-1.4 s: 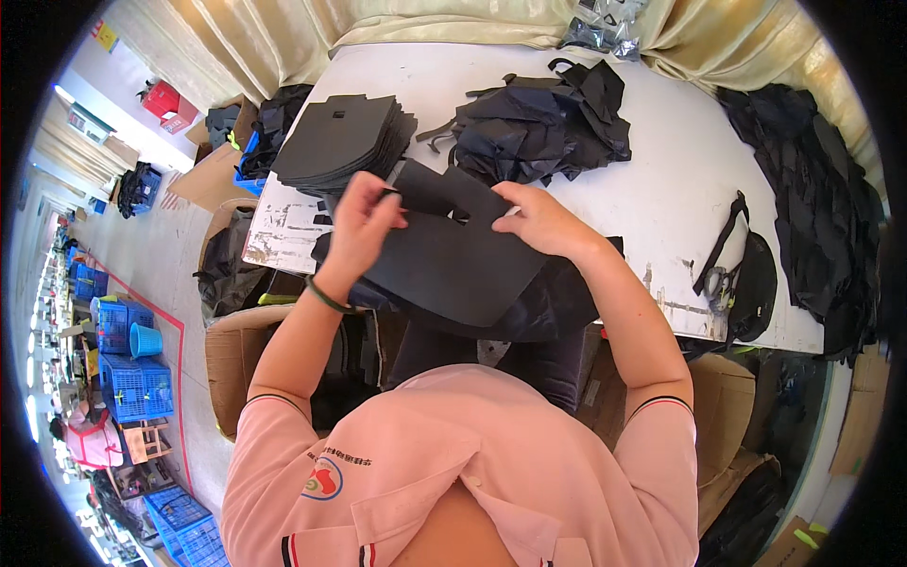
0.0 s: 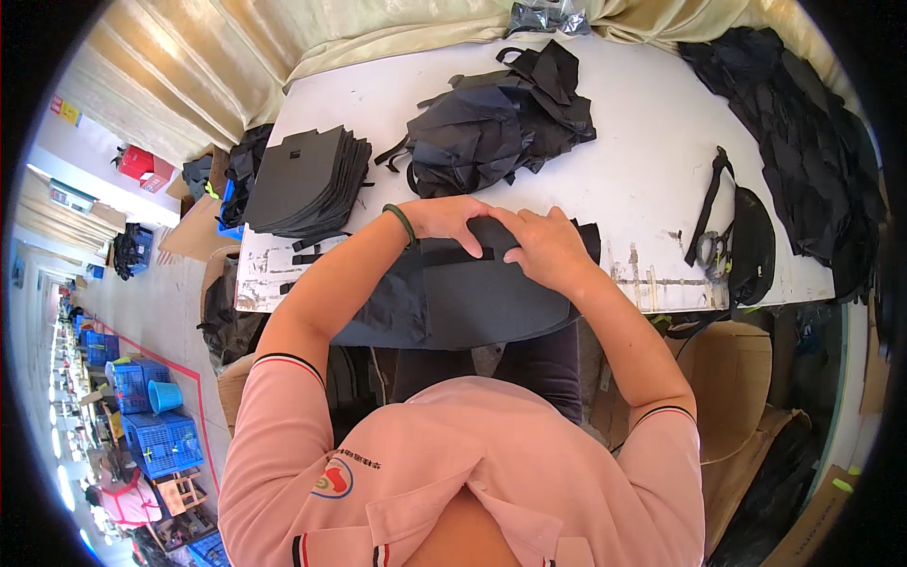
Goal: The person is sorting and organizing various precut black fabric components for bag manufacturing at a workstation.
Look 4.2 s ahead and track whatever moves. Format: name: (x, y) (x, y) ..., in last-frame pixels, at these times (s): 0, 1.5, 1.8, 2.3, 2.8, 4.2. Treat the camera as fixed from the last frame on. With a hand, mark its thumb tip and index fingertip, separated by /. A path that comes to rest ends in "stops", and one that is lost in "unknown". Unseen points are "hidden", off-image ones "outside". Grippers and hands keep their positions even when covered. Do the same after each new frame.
long black fabric piece with strap: hidden (471, 143) (438, 146) (389, 113) (412, 155) (388, 48)
left hand: (478, 262)/(504, 238) (498, 321)/(506, 264) (460, 235)/(434, 191) (345, 109)/(337, 101) (380, 82)/(388, 65) (374, 97)/(366, 74)
right hand: (512, 258)/(498, 216) (505, 169)/(520, 168) (454, 120)/(472, 127) (471, 171)/(475, 168) (366, 68)/(332, 69) outside

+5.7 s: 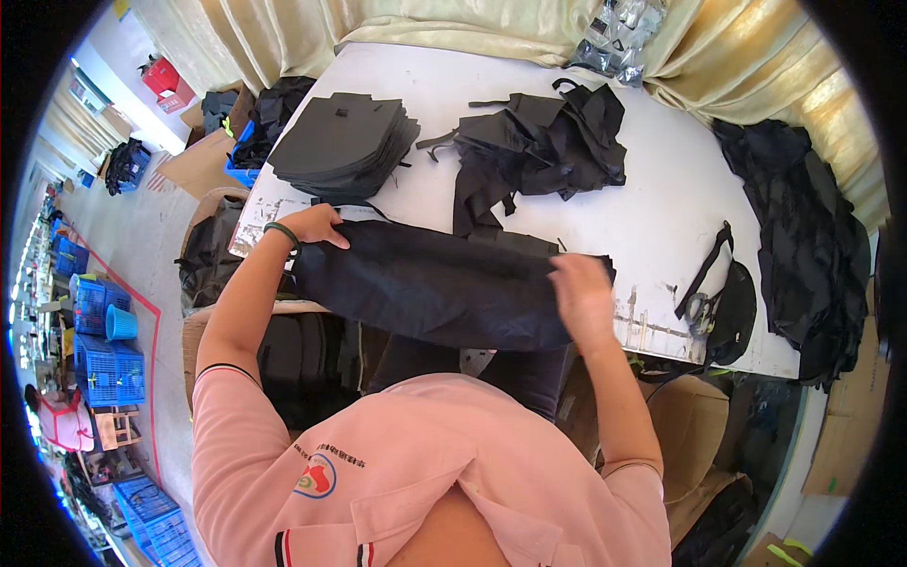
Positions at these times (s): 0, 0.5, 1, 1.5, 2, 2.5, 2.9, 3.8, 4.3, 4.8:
long black fabric piece with strap: (446, 286) (433, 281) (435, 287) (434, 285) (437, 284) (440, 289) (486, 306) (407, 280) (414, 290) (414, 290)
dark grey slotted foam panel: (333, 133) (333, 133) (333, 133) (337, 131) (332, 122) (414, 181) (419, 262) (509, 293) (513, 297) (518, 302)
left hand: (343, 248)/(330, 238) (303, 222)/(299, 219) (394, 176)/(386, 150) (344, 166)/(337, 148) (326, 155)/(331, 134) (346, 233)/(359, 207) (422, 233)/(431, 201) (262, 188)/(266, 191) (451, 231)/(457, 205) (491, 271)/(521, 256)
right hand: (553, 284)/(557, 267) (500, 341)/(495, 286) (444, 239)/(437, 226) (453, 242)/(448, 238) (445, 240)/(442, 233) (462, 194)/(463, 191) (444, 216)/(440, 209) (534, 257)/(523, 230) (537, 273)/(531, 232) (536, 281)/(530, 235)

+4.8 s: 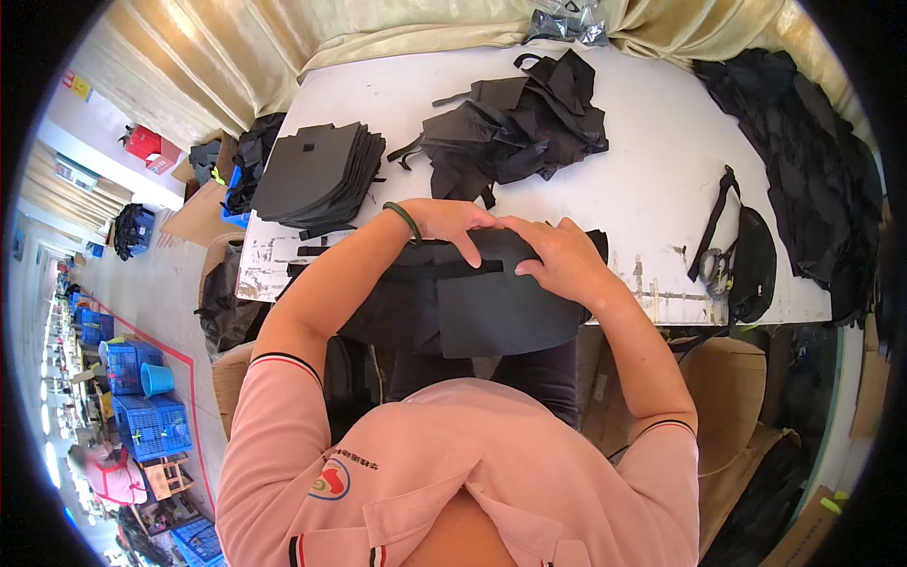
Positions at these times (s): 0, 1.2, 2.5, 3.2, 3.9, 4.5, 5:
long black fabric piece with strap: hidden (473, 147) (468, 156) (271, 89) (325, 131) (326, 277) (276, 228)
left hand: (477, 269)/(509, 248) (502, 308)/(518, 244) (462, 216)/(453, 189) (355, 63)/(352, 46) (201, 130)/(214, 97) (206, 238)/(212, 203) (228, 234)/(241, 200)
right hand: (526, 271)/(509, 225) (533, 258)/(528, 228) (506, 145)/(507, 138) (290, 65)/(263, 49) (446, 164)/(412, 133) (452, 291)/(434, 271) (383, 202)/(354, 149)

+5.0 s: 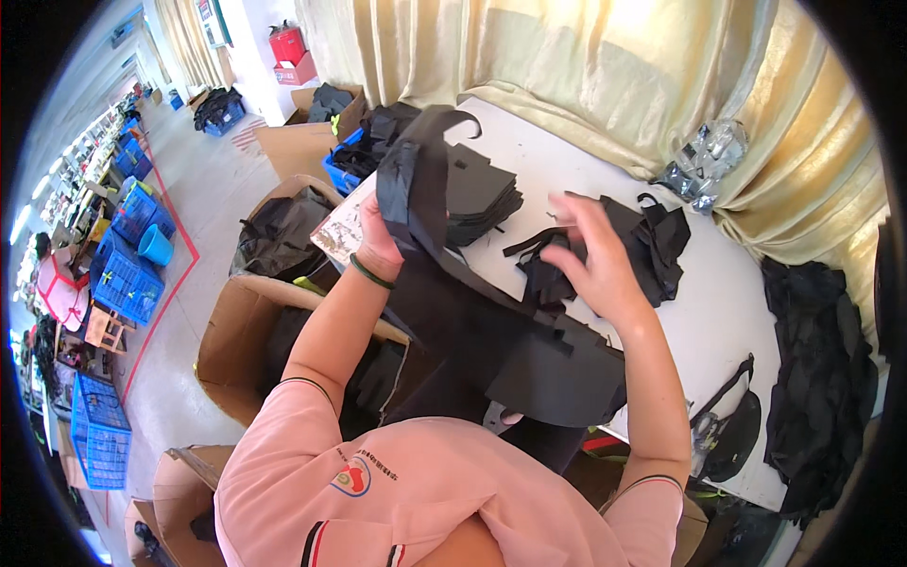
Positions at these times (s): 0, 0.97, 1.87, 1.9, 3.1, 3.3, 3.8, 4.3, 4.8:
long black fabric piece with strap: (422, 213) (561, 235) (480, 367) (482, 361) (499, 347) (491, 337) (495, 333) (493, 336) (500, 342)
dark grey slotted foam panel: (475, 180) (475, 180) (475, 180) (475, 180) (475, 180) (475, 180) (451, 174) (451, 175) (506, 170)
left hand: (377, 186)/(410, 168) (550, 203)/(543, 171) (385, 279)/(375, 269) (394, 276)/(383, 266) (527, 292)/(500, 283) (475, 212)/(462, 192) (453, 210)/(446, 193) (449, 217)/(453, 197) (442, 206)/(458, 185)
right hand: (547, 256)/(554, 207) (577, 181)/(598, 159) (592, 387)/(595, 383) (594, 380)/(598, 376) (508, 304)/(510, 276) (527, 309)/(522, 309) (527, 318)/(518, 319) (522, 327)/(518, 325) (542, 301)/(542, 300)

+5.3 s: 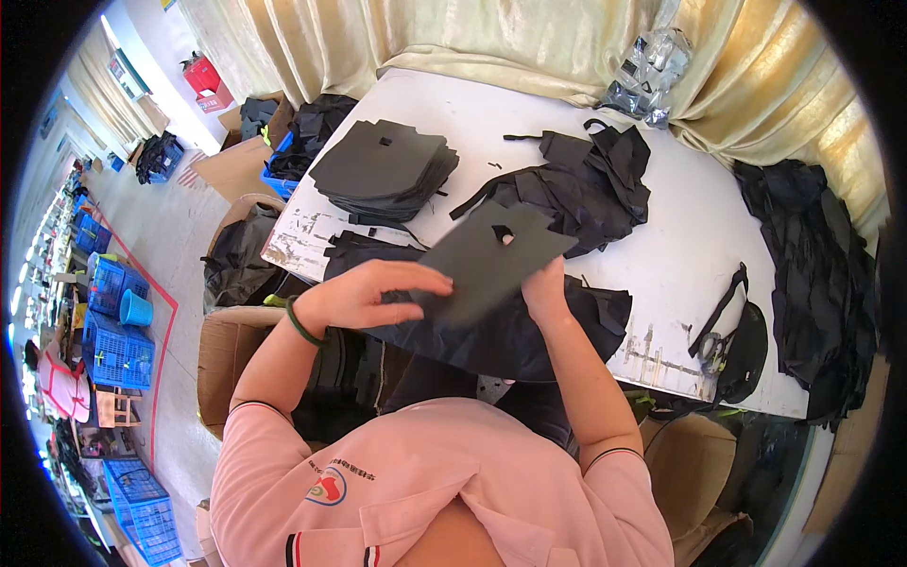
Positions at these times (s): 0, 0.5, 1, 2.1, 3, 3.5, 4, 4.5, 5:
long black fabric piece with strap: (475, 337) (524, 347) (401, 286) (436, 316) stops
dark grey slotted foam panel: (489, 262) (468, 300) (501, 299) (540, 327) (547, 327) (538, 331) stops
long black fabric piece with strap: hidden hidden (558, 206) (558, 206) (558, 206) (553, 212) (511, 198) (488, 209) (534, 226)
left hand: (417, 303)/(447, 276) (475, 271)/(478, 259) (361, 199)/(363, 204) (527, 305)/(549, 293) (520, 356)/(549, 308) (543, 277)/(543, 205) (503, 165)/(502, 145) (465, 184)/(465, 173) (536, 212)/(527, 162)
right hand: (506, 244)/(506, 241) (507, 263)/(480, 260) (540, 279)/(535, 255) (568, 309)/(565, 266) (584, 268)/(595, 242) (567, 197)/(578, 195) (556, 210)/(555, 192) (548, 205)/(548, 186) (532, 179)/(534, 152)

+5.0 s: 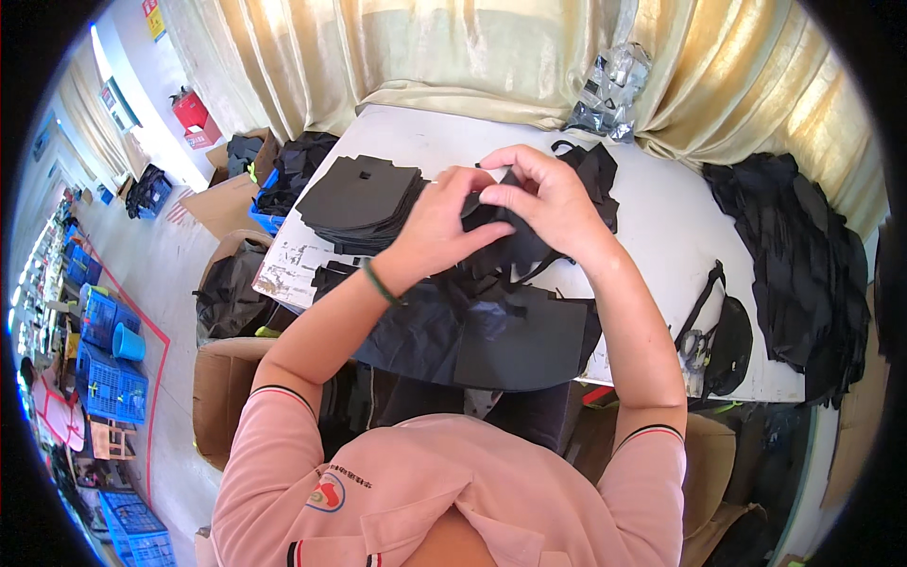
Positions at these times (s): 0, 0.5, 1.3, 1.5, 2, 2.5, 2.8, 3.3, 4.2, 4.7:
long black fabric piece with strap: (499, 241) (460, 240) (457, 298) (427, 336) (441, 343) (454, 329) (449, 331) (444, 331) (440, 333) (451, 332)
dark grey slotted foam panel: (357, 193) (357, 193) (357, 193) (357, 193) (357, 193) (357, 193) (357, 193) (357, 193) (356, 184) (410, 228)
left hand: (500, 228)/(488, 183) (374, 226)/(378, 210) (362, 291)/(364, 281) (326, 316)/(329, 305) (323, 308)/(318, 301) (354, 287)/(350, 278) (317, 279)/(315, 275) (412, 262)/(416, 244) (356, 221)/(360, 208) (347, 265)/(361, 246)
right hand: (492, 198)/(493, 173) (554, 288)/(555, 267) (553, 383)/(561, 361) (571, 444)/(570, 426) (573, 335)/(583, 330) (514, 358)/(513, 313) unknown

